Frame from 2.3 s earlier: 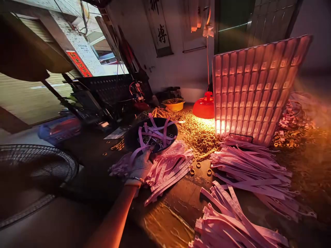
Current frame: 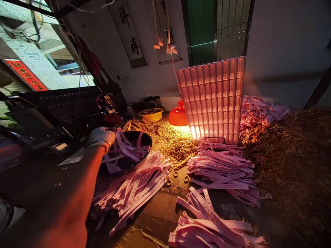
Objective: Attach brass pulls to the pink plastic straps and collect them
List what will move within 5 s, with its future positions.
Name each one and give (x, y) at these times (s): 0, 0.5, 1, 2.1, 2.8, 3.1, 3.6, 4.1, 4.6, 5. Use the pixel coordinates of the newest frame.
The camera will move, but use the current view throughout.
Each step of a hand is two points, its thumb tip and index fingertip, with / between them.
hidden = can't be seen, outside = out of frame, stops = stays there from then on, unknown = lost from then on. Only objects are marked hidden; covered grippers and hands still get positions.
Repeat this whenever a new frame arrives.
handful of brass pulls: hidden outside outside outside outside (282, 247) outside outside outside outside

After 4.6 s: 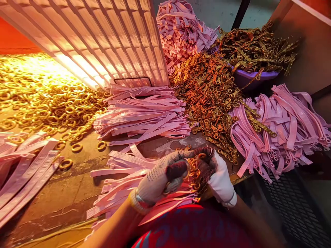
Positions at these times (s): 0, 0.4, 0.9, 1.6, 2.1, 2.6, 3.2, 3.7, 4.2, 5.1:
handful of brass pulls: (201, 164) (194, 164) (193, 166) (187, 163) (191, 155) (189, 152) (182, 157) (178, 165) (182, 164) (190, 161)
pink plastic strap: hidden hidden hidden hidden (144, 126) (149, 131) (150, 147) (151, 148) (157, 162) hidden
left hand: (188, 163)/(194, 157) (193, 167)/(187, 175) (194, 167)/(186, 177) (187, 163)/(181, 176) (172, 132)/(173, 130) (172, 140)/(173, 145) (178, 168)/(179, 169) (172, 172)/(175, 171) (140, 161)/(143, 156) (178, 164)/(178, 152)
right hand: (196, 162)/(198, 153) (188, 167)/(183, 158) (203, 173)/(190, 162) (194, 177)/(192, 173) (189, 163)/(182, 161) (194, 168)/(187, 161) (186, 165)/(185, 165) (182, 171)/(181, 171) unknown

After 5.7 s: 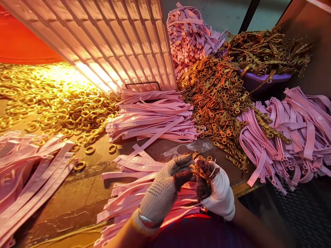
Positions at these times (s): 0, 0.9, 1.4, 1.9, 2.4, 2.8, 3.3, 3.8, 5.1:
handful of brass pulls: (199, 169) (199, 161) (194, 166) (196, 160) (201, 156) (206, 151) (204, 162) (199, 173) (194, 170)
pink plastic strap: hidden hidden hidden hidden (159, 131) (177, 127) (190, 149) (190, 188) (184, 183)
left hand: (196, 172)/(196, 159) (187, 161)/(190, 163) (197, 164)/(199, 166) (194, 158)/(194, 156) (190, 134)/(191, 127) (188, 134)/(190, 129) (180, 167)/(186, 170) (174, 157)/(176, 161) (187, 183)/(189, 187)
right hand: (202, 180)/(200, 161) (196, 165)/(197, 150) (200, 170)/(194, 166) (194, 175)/(195, 173) (205, 168)/(201, 165) (208, 153)/(198, 160) (207, 160)/(197, 171) (198, 186)/(190, 178) (203, 182)/(198, 177)

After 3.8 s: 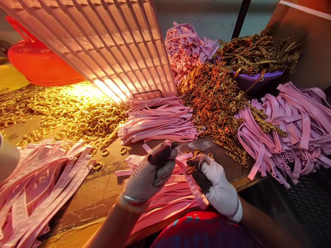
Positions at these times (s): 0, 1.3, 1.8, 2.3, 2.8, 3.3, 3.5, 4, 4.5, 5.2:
handful of brass pulls: (195, 163) (195, 165) (200, 170) hidden hidden hidden hidden hidden hidden hidden
pink plastic strap: (190, 179) (187, 178) (179, 183) (173, 175) hidden hidden hidden hidden hidden hidden
small bunch of brass pulls: hidden hidden hidden (220, 125) (215, 124) (190, 157) (195, 160) (194, 160) (191, 162) (196, 150)
left hand: (173, 148)/(175, 153) (188, 176)/(190, 180) unknown
right hand: (195, 174)/(188, 167) (203, 176)/(198, 171) (209, 178)/(205, 174) (213, 133)/(215, 132) (216, 129)/(213, 130) (187, 168)/(184, 159) (188, 164)/(189, 155) (196, 169)/(188, 159) (195, 178)/(194, 174) (196, 157)/(193, 159)

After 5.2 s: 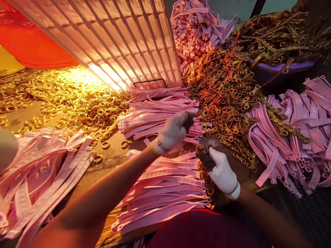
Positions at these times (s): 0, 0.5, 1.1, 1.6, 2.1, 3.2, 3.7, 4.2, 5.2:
pink plastic strap: (163, 126) (165, 123) (177, 148) (176, 152) (171, 167) hidden hidden hidden hidden
pink plastic strap: hidden hidden hidden hidden hidden hidden hidden (162, 117) (196, 175)
small bunch of brass pulls: (202, 152) (207, 147) (196, 163) (196, 173) (199, 166) (195, 166) (191, 167) (203, 165) (188, 176)
left hand: (192, 121)/(195, 118) (187, 121)/(188, 124) (195, 178)/(195, 180) (192, 190)/(189, 192) (149, 176)/(155, 170) (185, 173)/(184, 170) (189, 170)/(186, 167) (177, 112)/(181, 108) (173, 166)/(179, 164)
right hand: (202, 160)/(198, 162) (211, 162)/(203, 154) (203, 173)/(200, 173) (203, 185)/(200, 182) (206, 180)/(203, 176) (206, 172)/(196, 163) (193, 186)/(194, 181) (204, 174)/(198, 174) (190, 182)/(191, 188)

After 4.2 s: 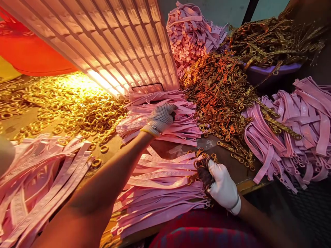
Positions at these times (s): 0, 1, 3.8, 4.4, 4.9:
pink plastic strap: (160, 118) (195, 174) (167, 184) hidden hidden
small bunch of brass pulls: (202, 164) (187, 174) (192, 179) hidden hidden
brass pull: hidden hidden (231, 143) (236, 138) (226, 155)
left hand: (175, 113)/(179, 110) (172, 164)/(178, 163) unknown
right hand: (202, 172)/(197, 172) (189, 178)/(189, 185) (235, 153)/(231, 150) (238, 148)/(233, 143) (225, 164)/(219, 154)

